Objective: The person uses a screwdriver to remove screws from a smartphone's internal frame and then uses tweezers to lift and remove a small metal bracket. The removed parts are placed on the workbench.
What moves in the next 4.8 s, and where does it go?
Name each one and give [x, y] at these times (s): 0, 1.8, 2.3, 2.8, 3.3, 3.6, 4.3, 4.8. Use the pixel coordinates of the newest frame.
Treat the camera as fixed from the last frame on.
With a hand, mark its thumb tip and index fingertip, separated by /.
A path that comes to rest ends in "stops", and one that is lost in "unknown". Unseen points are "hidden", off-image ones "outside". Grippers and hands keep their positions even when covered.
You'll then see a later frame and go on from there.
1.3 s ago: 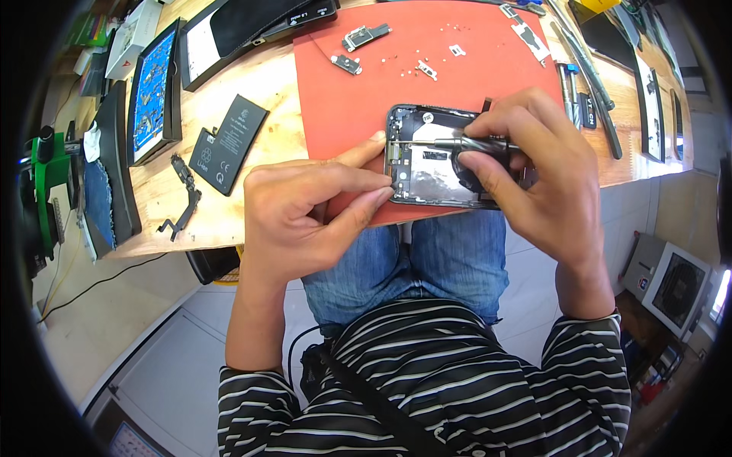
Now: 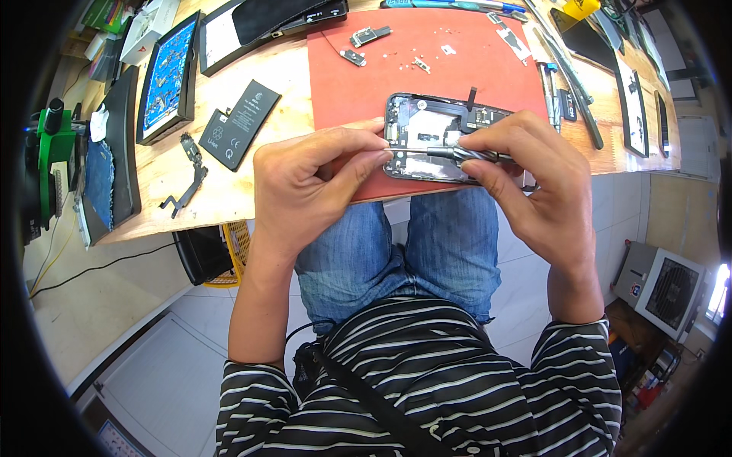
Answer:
left hand: [378, 157]/[379, 143] [383, 168]/[370, 102] unknown

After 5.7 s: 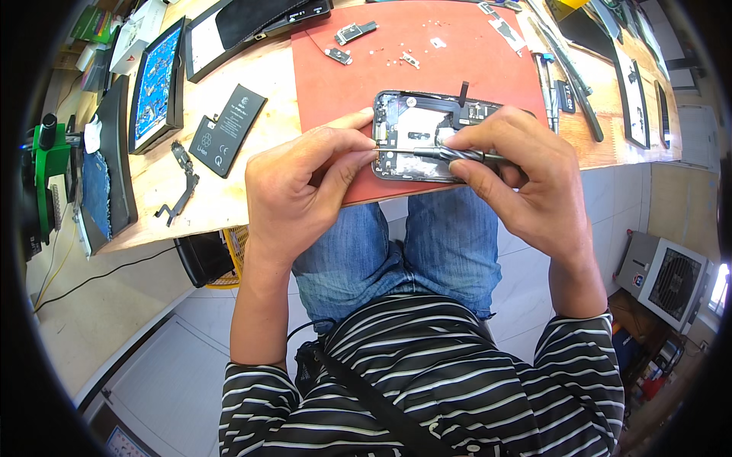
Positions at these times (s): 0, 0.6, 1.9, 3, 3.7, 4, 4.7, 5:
left hand: [367, 154]/[367, 141] [360, 159]/[354, 107] [357, 160]/[346, 113] [377, 189]/[355, 99] [381, 191]/[361, 101] [378, 193]/[362, 104] [381, 200]/[358, 106] [384, 200]/[366, 106]
right hand: [463, 170]/[454, 141] [475, 166]/[469, 143] [456, 161]/[455, 139] [452, 159]/[464, 137] [450, 161]/[463, 143] [454, 163]/[464, 141] [445, 165]/[462, 149] [448, 169]/[461, 148]

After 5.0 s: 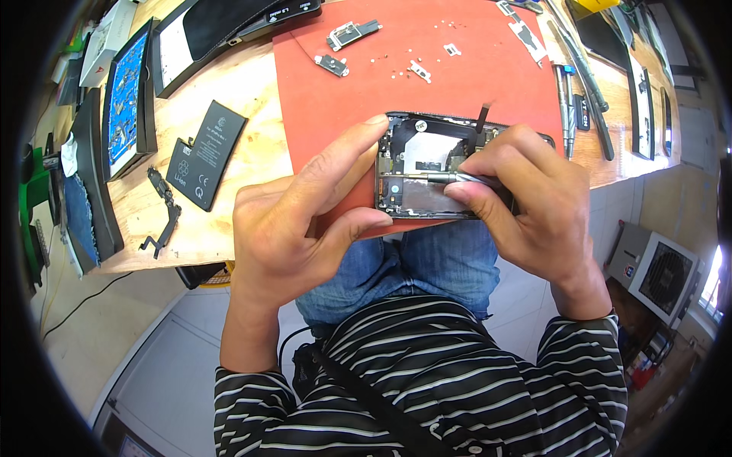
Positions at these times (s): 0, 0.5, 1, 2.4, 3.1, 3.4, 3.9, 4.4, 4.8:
opened smartphone chassis: [462, 168] [462, 168] [464, 167] [448, 175] [449, 184] stops
silver precision screwdriver: [454, 177] [454, 179] [454, 171] [547, 170] [474, 177] [469, 175] [464, 179] [460, 177] [477, 176]
left hand: [387, 226]/[368, 124] [391, 231]/[367, 127] [384, 214]/[367, 114] [412, 214]/[430, 221] [417, 233]/[382, 168] [440, 237]/[384, 169] [441, 246]/[384, 172] [437, 246]/[382, 169] [433, 242]/[384, 166]
right hand: [456, 191]/[472, 171] [454, 191]/[469, 173] [456, 181]/[466, 163] [546, 195]/[541, 163] [481, 192]/[478, 167] [478, 189]/[477, 166] [472, 191]/[471, 170] [466, 192]/[466, 169] [469, 197]/[468, 153]

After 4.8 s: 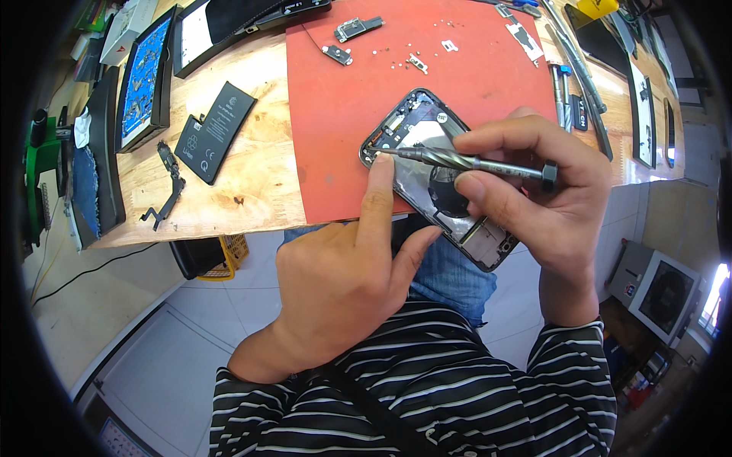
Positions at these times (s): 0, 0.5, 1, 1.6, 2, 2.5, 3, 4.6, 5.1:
opened smartphone chassis: [443, 177] [444, 171] [444, 171] [446, 170] [446, 171] [445, 170] [442, 170] [432, 176] [360, 194]
silver precision screwdriver: [469, 162] [437, 222] [436, 234] [435, 224] [441, 224] [449, 225] [444, 222] [531, 244] [349, 277]
left hand: [427, 235]/[382, 154] [412, 232]/[382, 154] [400, 232]/[381, 155] [406, 232]/[380, 161] [417, 235]/[385, 155] [418, 232]/[385, 153] [379, 210]/[373, 165] [355, 104]/[344, 111] [412, 100]/[401, 89]
right hand: [461, 183]/[460, 139] [428, 230]/[406, 194] [421, 231]/[405, 191] [415, 225]/[397, 188] [423, 220]/[406, 183] [430, 223]/[413, 187] [423, 217]/[409, 180] [497, 236]/[487, 266] [317, 284]/[316, 289]

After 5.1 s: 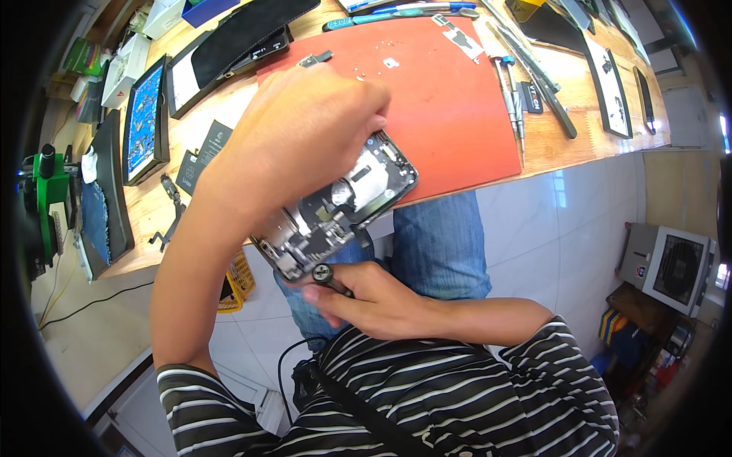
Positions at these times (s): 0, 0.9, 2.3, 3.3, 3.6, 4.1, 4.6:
opened smartphone chassis: [333, 206] [327, 187] stops
silver precision screwdriver: [336, 284] [548, 196] [458, 173] [473, 151] [475, 144] [495, 141] [477, 130]
left hand: [367, 117]/[356, 109] [357, 227]/[368, 175] [375, 196]/[368, 195] [373, 212]/[383, 184] [361, 200]/[389, 174] [385, 209]/[390, 174] [384, 217]/[383, 178]
right hand: [305, 292]/[308, 300] [550, 148]/[508, 195] [421, 185]/[428, 172] [424, 159]/[436, 153] [432, 146]/[442, 158] [522, 91]/[472, 133] [503, 95]/[473, 112]

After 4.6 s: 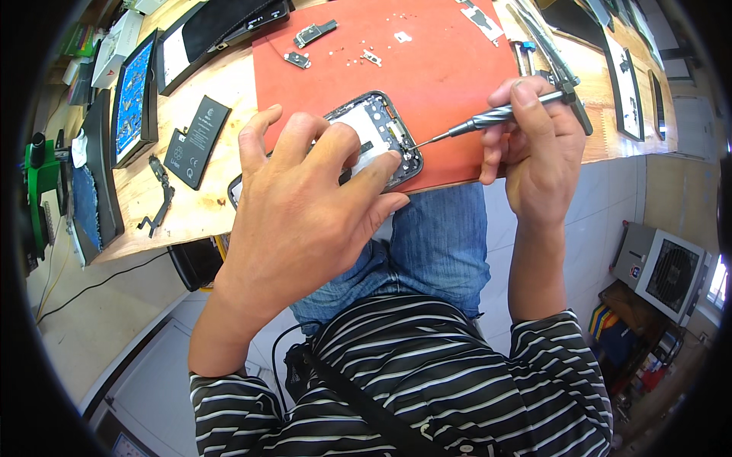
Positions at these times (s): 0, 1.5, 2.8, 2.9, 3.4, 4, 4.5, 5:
silver precision screwdriver: [494, 117] [488, 118] [484, 133] [482, 131] [489, 127] [525, 148] [514, 128] [526, 152]
left hand: [387, 204]/[388, 161] [385, 208]/[391, 154] [404, 214]/[398, 162] [405, 216]/[398, 163] [399, 215]/[397, 163] [400, 209]/[404, 158] [409, 208]/[401, 161] [394, 207]/[385, 169]
right hand: [526, 83]/[490, 97] [502, 89]/[486, 97] [428, 138]/[437, 130] [425, 139]/[434, 131] [429, 126]/[438, 129] [580, 98]/[509, 129] [522, 109]/[504, 109] [542, 114]/[514, 135]

